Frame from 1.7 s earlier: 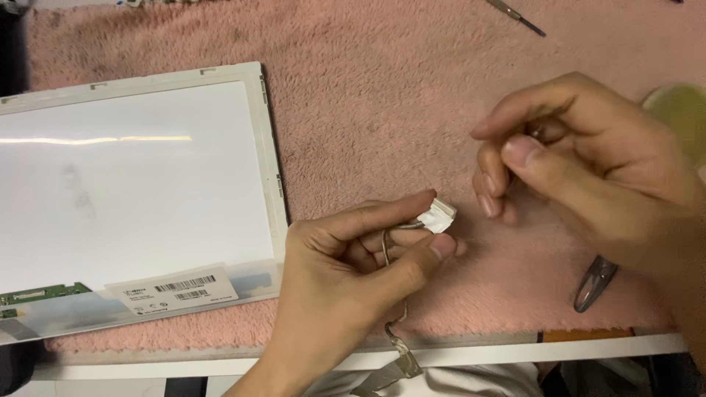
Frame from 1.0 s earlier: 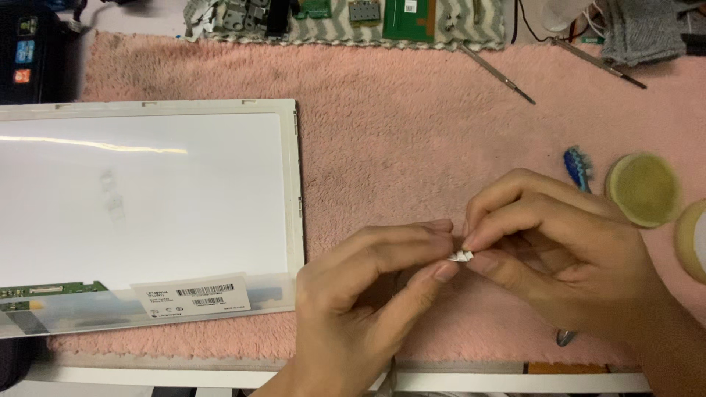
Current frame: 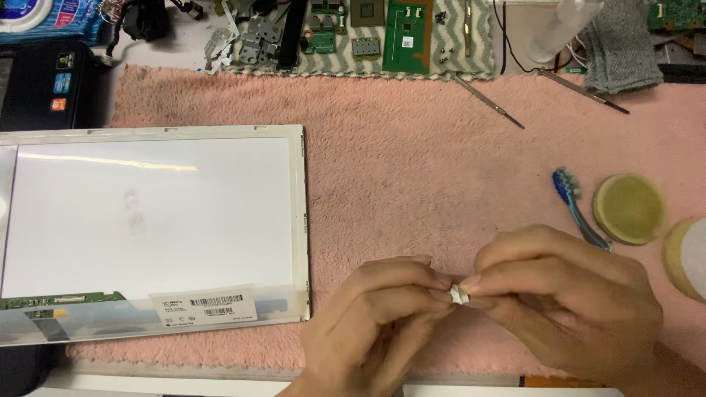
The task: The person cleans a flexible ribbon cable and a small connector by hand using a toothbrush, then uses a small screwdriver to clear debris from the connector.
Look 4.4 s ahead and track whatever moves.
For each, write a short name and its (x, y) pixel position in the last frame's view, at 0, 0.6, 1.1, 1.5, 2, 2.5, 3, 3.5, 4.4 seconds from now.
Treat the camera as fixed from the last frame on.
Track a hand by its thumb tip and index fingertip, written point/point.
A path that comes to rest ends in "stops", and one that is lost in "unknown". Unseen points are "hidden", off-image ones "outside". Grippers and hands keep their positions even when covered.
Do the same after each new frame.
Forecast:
small silver screwdriver: hidden (556, 240) (560, 269) (538, 254) (520, 229) (515, 233) (514, 232) (510, 233) (518, 246)
left hand: (436, 311)/(442, 299) (458, 319)/(443, 320) (472, 316)/(469, 289) (459, 303)/(467, 284) (462, 307)/(459, 276) (459, 303)/(457, 274) (456, 300)/(456, 274) (451, 299)/(460, 277) (453, 310)/(464, 301)
right hand: (468, 300)/(467, 283) (589, 214)/(555, 123) (639, 207)/(534, 212) (548, 180)/(500, 186) (510, 239)/(504, 154) (502, 247)/(490, 183) (502, 250)/(489, 186) (500, 251)/(480, 197) (512, 267)/(505, 223)

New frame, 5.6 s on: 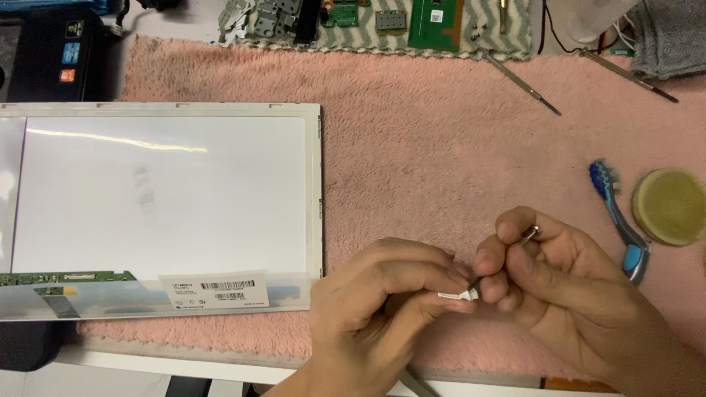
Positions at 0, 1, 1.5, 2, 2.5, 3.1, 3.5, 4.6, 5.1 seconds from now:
grey ribbon cable with white connectors: (458, 294) (427, 269) (427, 269) (425, 268) (427, 262) (432, 263) (472, 290) (430, 308) (425, 314)
small silver screwdriver: (521, 240) (500, 261) (497, 261) (492, 263) (574, 220) (538, 256) (547, 254) (579, 250) (582, 255)
left hand: (458, 298)/(460, 286) (436, 273)/(434, 258) (437, 272)/(433, 257) (433, 272)/(433, 255) (433, 270)/(435, 254) (439, 272)/(442, 256) (474, 299)/(480, 285) (488, 312)/(494, 297) (492, 321)/(495, 299)
right hand: (512, 256)/(504, 243) (508, 270)/(508, 251) (506, 272)/(505, 249) (503, 272)/(502, 251) (574, 222)/(576, 176) (484, 280)/(466, 256) (496, 296)/(486, 274) (494, 301)/(524, 315) (500, 312)/(552, 318)

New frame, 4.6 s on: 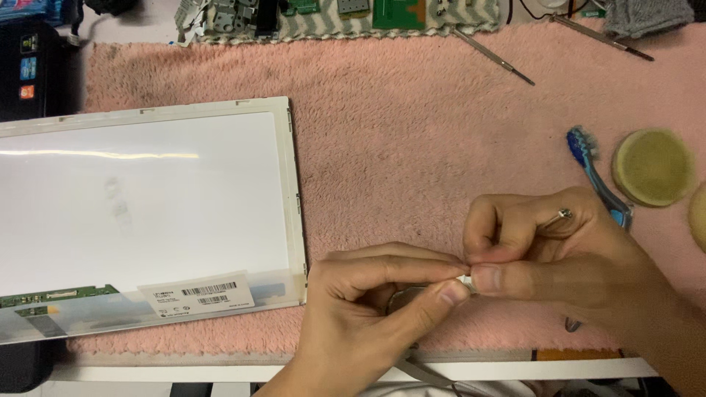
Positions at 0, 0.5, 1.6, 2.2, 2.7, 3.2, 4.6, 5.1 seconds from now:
grey ribbon cable with white connectors: (408, 293) (404, 300) (406, 299) (408, 294) (416, 349) (419, 355) (432, 355) (423, 344)
small silver screwdriver: (552, 221) (555, 226) (555, 210) (557, 218) (587, 254) (592, 315) (596, 320) (584, 316)
left hand: (461, 292)/(467, 276) (466, 301)/(468, 278) (461, 295)/(460, 279) (464, 298)/(464, 278) (446, 263)/(446, 243) (454, 286)/(452, 274) (459, 297)/(460, 284) (453, 279)/(456, 273)
right hand: (472, 280)/(503, 291) (479, 291)/(530, 291) (480, 284)/(484, 275) (480, 284)/(501, 286) (470, 250)/(462, 233) (505, 267)/(469, 258) (487, 275)/(473, 275) (482, 282)/(470, 267)

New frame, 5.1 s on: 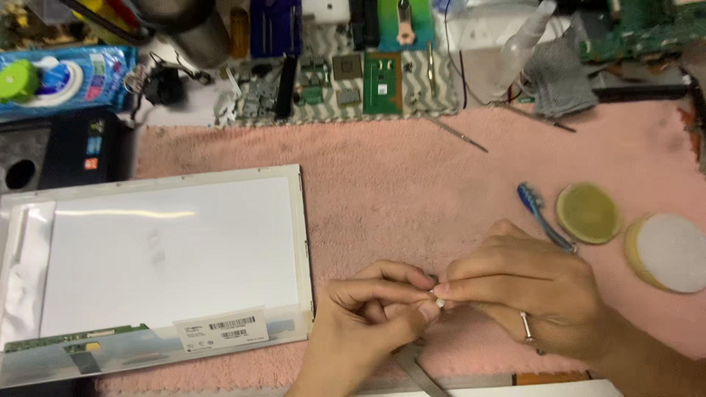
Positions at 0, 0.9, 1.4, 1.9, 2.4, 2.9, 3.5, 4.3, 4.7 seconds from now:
grey ribbon cable with white connectors: (410, 362) outside outside outside outside outside outside outside (441, 396)
small silver screwdriver: (526, 325) (583, 336) (596, 327) outside outside outside outside (576, 382) (515, 194)
left hand: (434, 307)/(435, 302) outside outside outside outside outside outside (488, 377)/(485, 362) (407, 286)/(405, 271)
right hand: (452, 304)/(442, 293) (491, 367)/(485, 353) (492, 373)/(481, 353) outside outside outside outside (508, 376)/(491, 360) (514, 222)/(515, 170)

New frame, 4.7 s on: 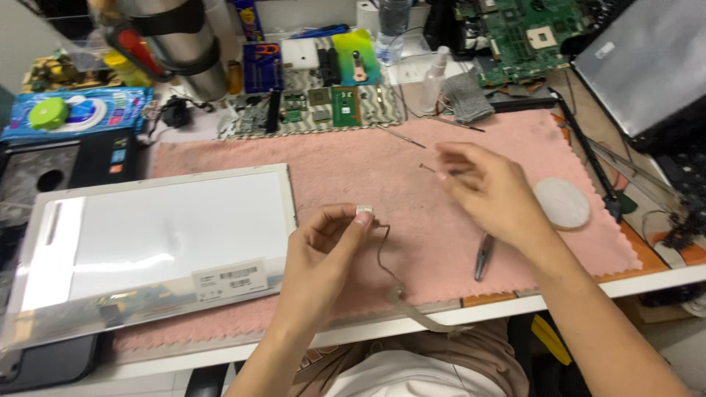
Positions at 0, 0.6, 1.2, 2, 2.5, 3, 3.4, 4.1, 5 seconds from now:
grey ribbon cable with white connectors: (398, 296) (395, 283) (366, 268) (420, 201) (398, 238) (395, 250) (402, 264) (434, 247) (392, 230)
blue and grey toothbrush: (485, 247) (485, 247) (485, 247) (485, 247) (485, 247) (485, 247) (485, 247) (520, 206) (468, 279)
left hand: (366, 217)/(366, 214) (302, 191)/(312, 200) (269, 201)/(290, 203) (384, 251)/(393, 218) (355, 222)/(352, 206) (378, 231)/(363, 213) (392, 244)/(395, 232) (381, 236)/(385, 223) (356, 226)/(363, 202)
right hand: (439, 181)/(435, 147) (401, 305)/(381, 241) (359, 290)/(343, 286) (419, 195)/(415, 191) (431, 153)/(429, 141) (398, 249)/(393, 213) (413, 247)/(404, 246) (503, 220)/(492, 204) (432, 252)/(422, 229)

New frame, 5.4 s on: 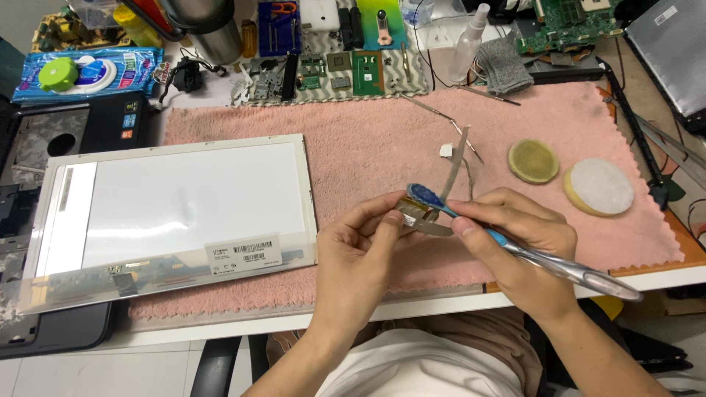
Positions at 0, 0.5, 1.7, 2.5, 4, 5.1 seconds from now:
grey ribbon cable with white connectors: (439, 227) (437, 233) (432, 223) (423, 230) (435, 242) (440, 237)
blue and grey toothbrush: (516, 248) (514, 253) (528, 259) (522, 266) (526, 218) (619, 222)
left hand: (400, 212)/(409, 195) (415, 218)/(414, 197) (413, 216)/(410, 194) (398, 207)/(388, 180) (347, 227)/(350, 176) (482, 178)/(485, 181)
right hand: (457, 220)/(451, 202) (453, 226)/(450, 208) (464, 226)/(451, 208) (459, 235)/(448, 221) (474, 199)/(467, 181) (546, 181)/(541, 168)

